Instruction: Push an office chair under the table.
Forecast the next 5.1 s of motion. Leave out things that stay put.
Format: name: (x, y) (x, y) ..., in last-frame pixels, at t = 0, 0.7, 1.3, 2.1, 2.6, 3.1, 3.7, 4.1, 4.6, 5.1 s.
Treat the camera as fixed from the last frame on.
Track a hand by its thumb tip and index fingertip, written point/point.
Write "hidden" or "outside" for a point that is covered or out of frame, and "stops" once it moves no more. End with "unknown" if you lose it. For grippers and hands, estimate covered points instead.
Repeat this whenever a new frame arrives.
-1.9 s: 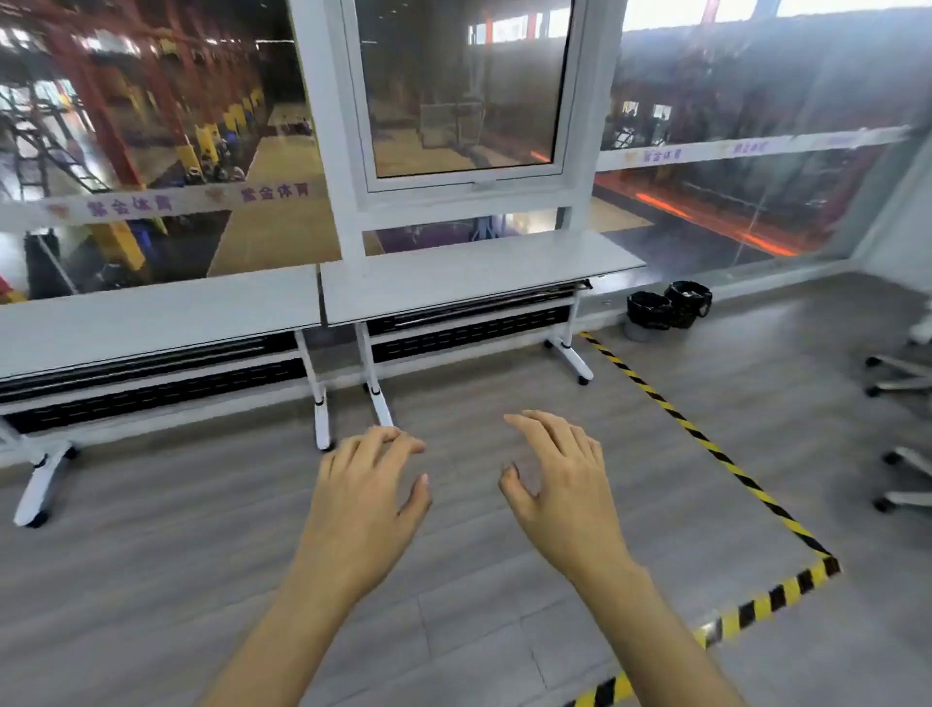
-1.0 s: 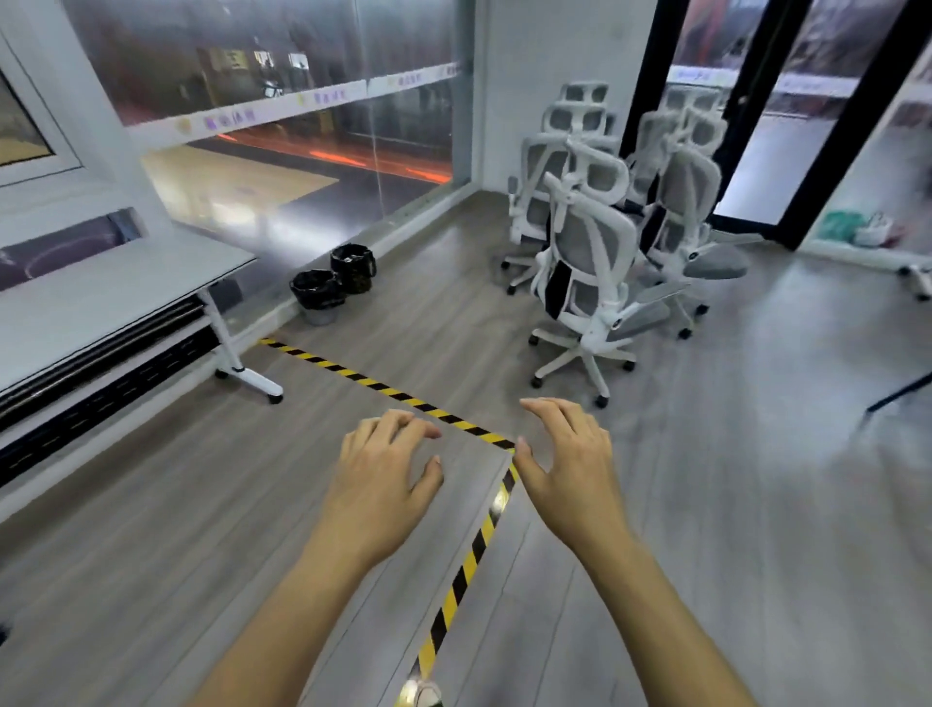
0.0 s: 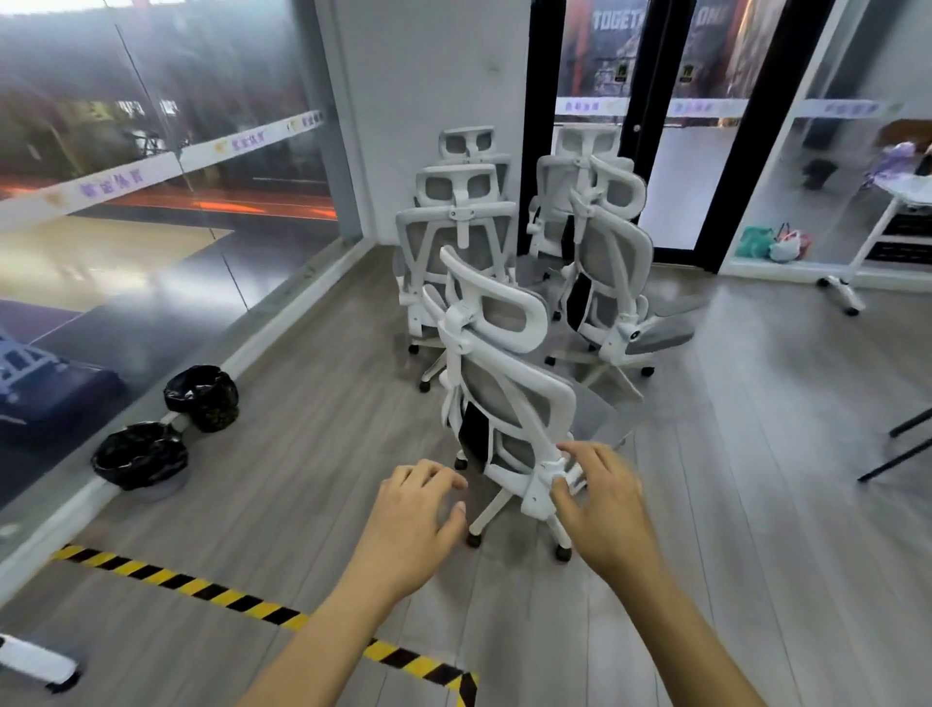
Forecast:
white office chair with grey mesh: (507, 408) (501, 395) (505, 418) (352, 640) outside hidden hidden hidden hidden hidden
left hand: (461, 493)/(465, 480) (429, 313)/(438, 295) (446, 358)/(443, 349) outside unknown
right hand: (554, 471)/(553, 439) (497, 364)/(510, 350) (527, 387)/(541, 386) (419, 590)/(416, 558) outside unknown

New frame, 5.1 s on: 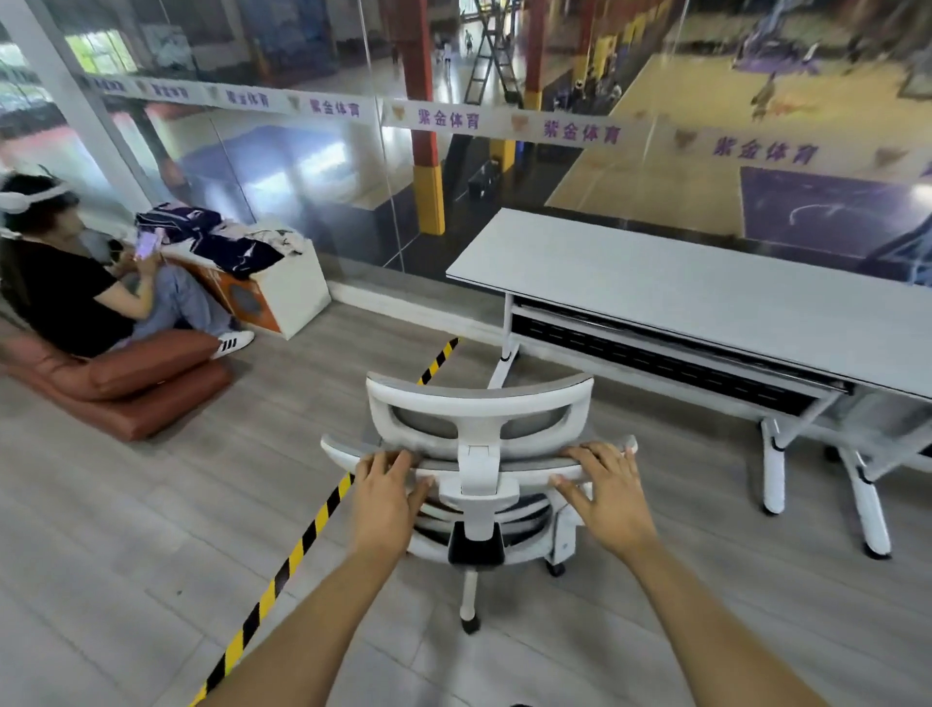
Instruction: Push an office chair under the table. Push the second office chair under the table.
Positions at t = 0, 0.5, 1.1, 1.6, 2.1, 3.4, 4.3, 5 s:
white office chair with grey mesh: (478, 488) (451, 410) (447, 394) (571, 458) stops
left hand: (427, 478)/(417, 465) (405, 368)/(398, 356) (416, 387)/(424, 365) (654, 539)/(677, 500) unknown
right hand: (556, 476)/(563, 457) (505, 361)/(515, 354) (517, 381)/(525, 362) (770, 593)/(812, 552) unknown

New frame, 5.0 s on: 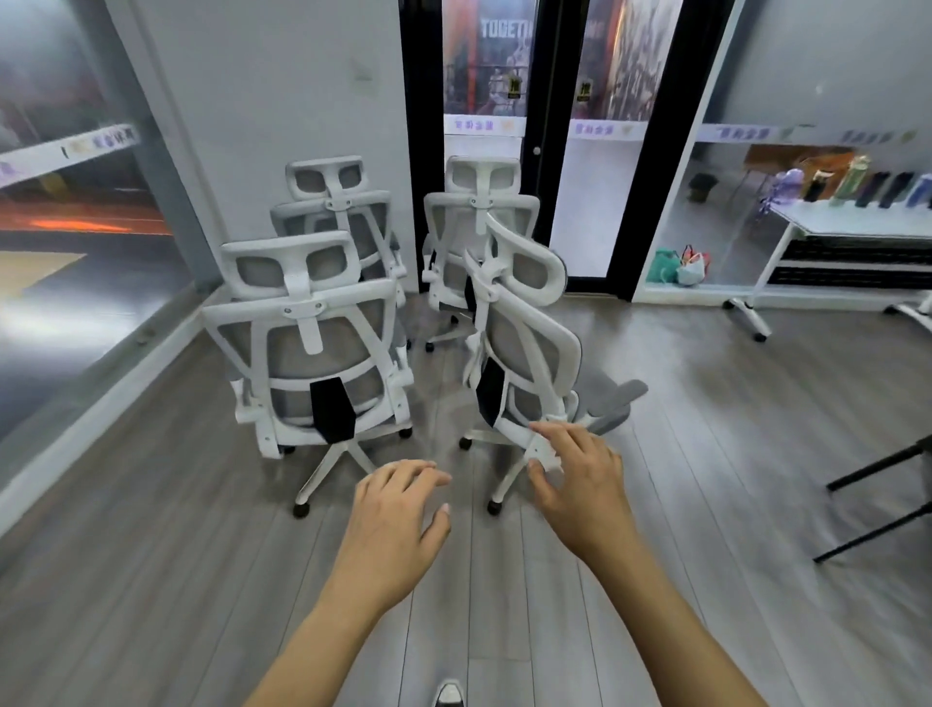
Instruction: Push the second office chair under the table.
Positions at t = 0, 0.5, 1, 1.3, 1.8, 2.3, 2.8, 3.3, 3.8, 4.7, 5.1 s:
white office chair with grey mesh: (527, 357) (527, 357) (517, 361) (511, 362) (523, 402) (575, 548) outside hidden hidden hidden hidden
left hand: (444, 505)/(450, 484) (468, 307)/(470, 304) (482, 275)/(480, 262) (480, 280)/(483, 268) (474, 315)/(490, 303) (509, 448)/(550, 434) outside unknown
right hand: (532, 461)/(531, 425) (520, 309)/(523, 291) (514, 308)/(527, 306) (514, 308)/(533, 321) (500, 355)/(519, 373) (507, 534)/(531, 577) outside unknown

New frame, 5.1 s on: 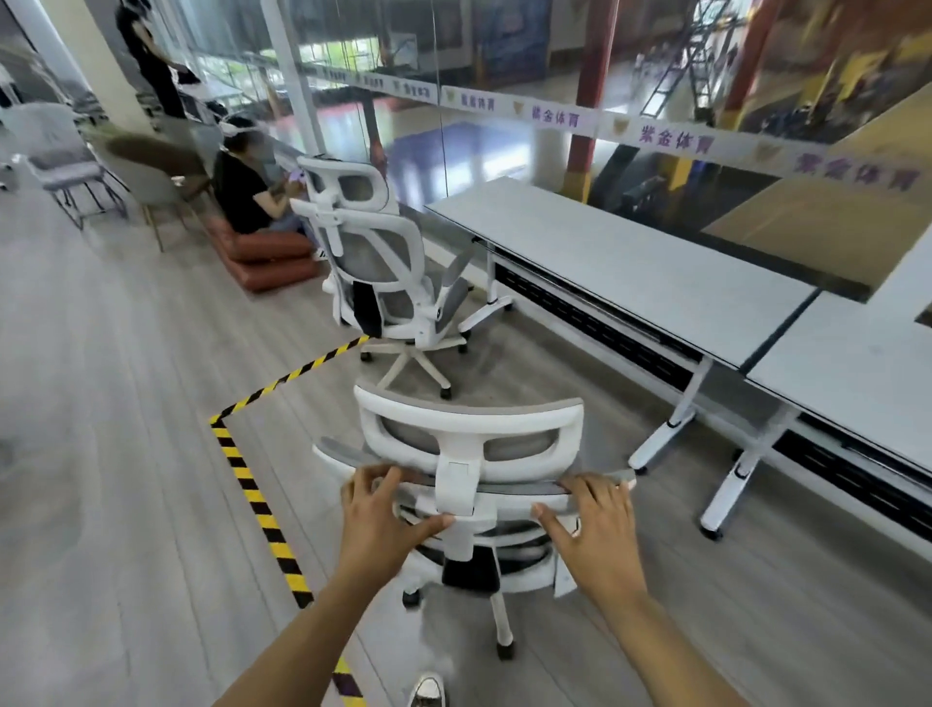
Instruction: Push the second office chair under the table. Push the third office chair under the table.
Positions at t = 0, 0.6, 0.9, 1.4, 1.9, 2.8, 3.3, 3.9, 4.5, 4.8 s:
white office chair with grey mesh: (466, 503) (483, 398) (485, 370) (488, 359) (473, 335) stops
left hand: (450, 507)/(420, 470) (449, 321)/(436, 303) (454, 285)/(446, 269) (436, 277)/(436, 265) (500, 296)/(517, 285) outside unknown
right hand: (536, 499)/(554, 480) (510, 330)/(523, 330) (508, 299)/(521, 299) (500, 295)/(513, 285) (531, 321)/(555, 307) unknown

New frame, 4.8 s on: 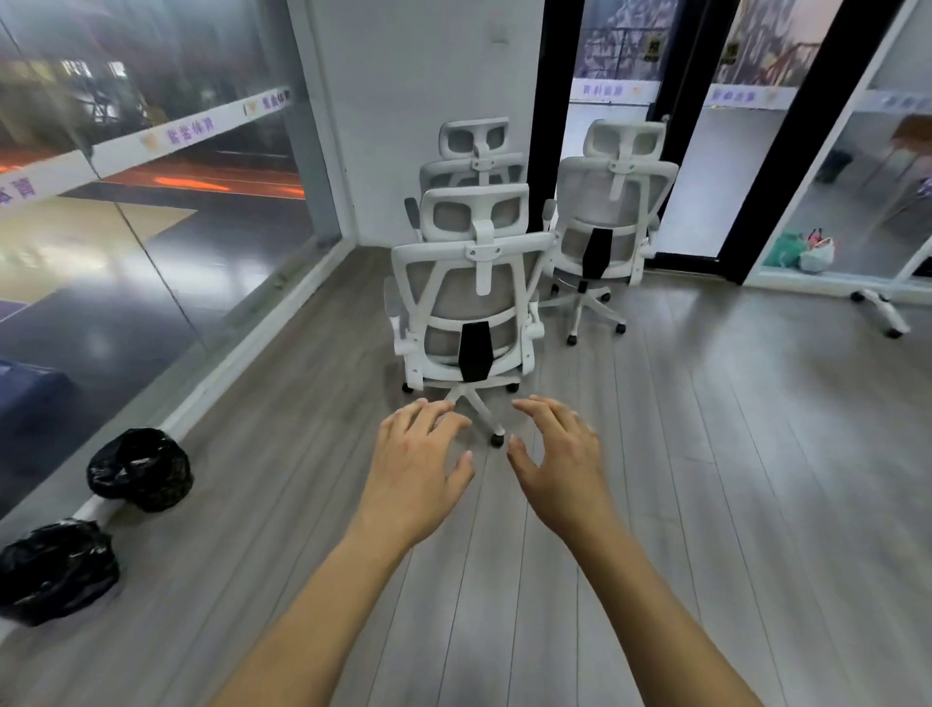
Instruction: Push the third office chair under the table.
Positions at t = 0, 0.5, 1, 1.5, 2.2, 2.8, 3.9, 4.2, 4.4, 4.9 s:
white office chair with grey mesh: (473, 299) (473, 299) (473, 299) (475, 306) (436, 392) (366, 696) hidden hidden hidden hidden
left hand: (468, 446)/(467, 419) (501, 295)/(497, 279) (466, 243)/(459, 231) (456, 249)/(446, 251) (454, 361)/(439, 370) outside unknown
right hand: (513, 429)/(516, 395) (537, 266)/(535, 250) (507, 237)/(506, 225) (507, 245)/(511, 246) (475, 314)/(461, 311) (395, 599)/(358, 591) unknown

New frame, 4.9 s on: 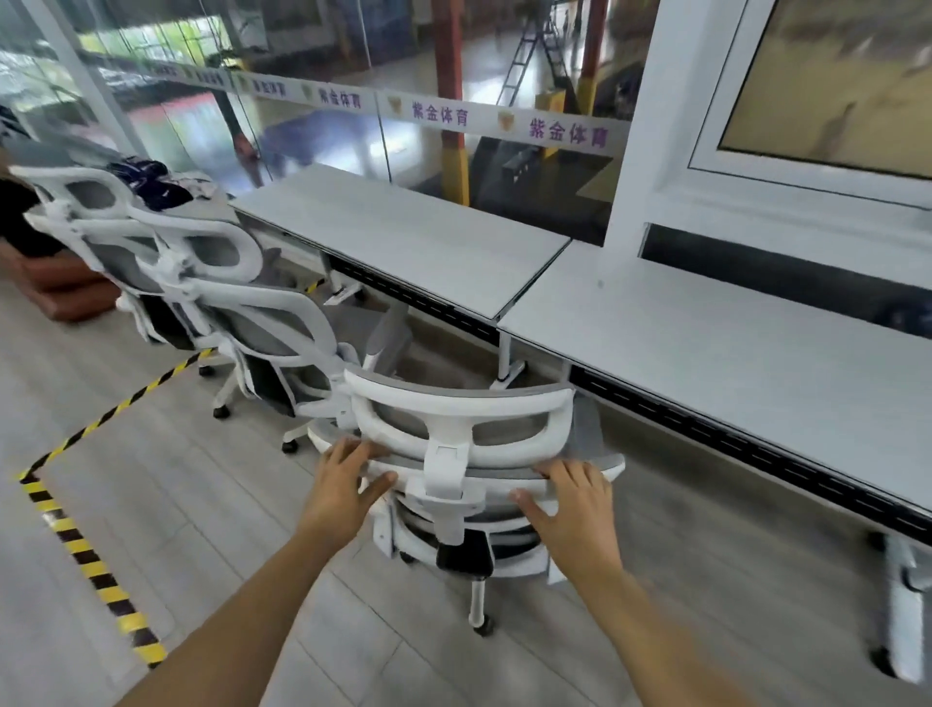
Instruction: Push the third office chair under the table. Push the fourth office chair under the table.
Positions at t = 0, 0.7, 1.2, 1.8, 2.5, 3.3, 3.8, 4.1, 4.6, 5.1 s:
white office chair with grey mesh: (459, 488) (349, 433) (331, 427) (433, 561) hidden hidden hidden hidden hidden hidden
left hand: (395, 473)/(390, 456) (322, 416)/(322, 403) (327, 458)/(338, 440) outside unknown
right hand: (521, 490)/(539, 475) (422, 444)/(443, 433) (439, 469)/(456, 446) outside unknown

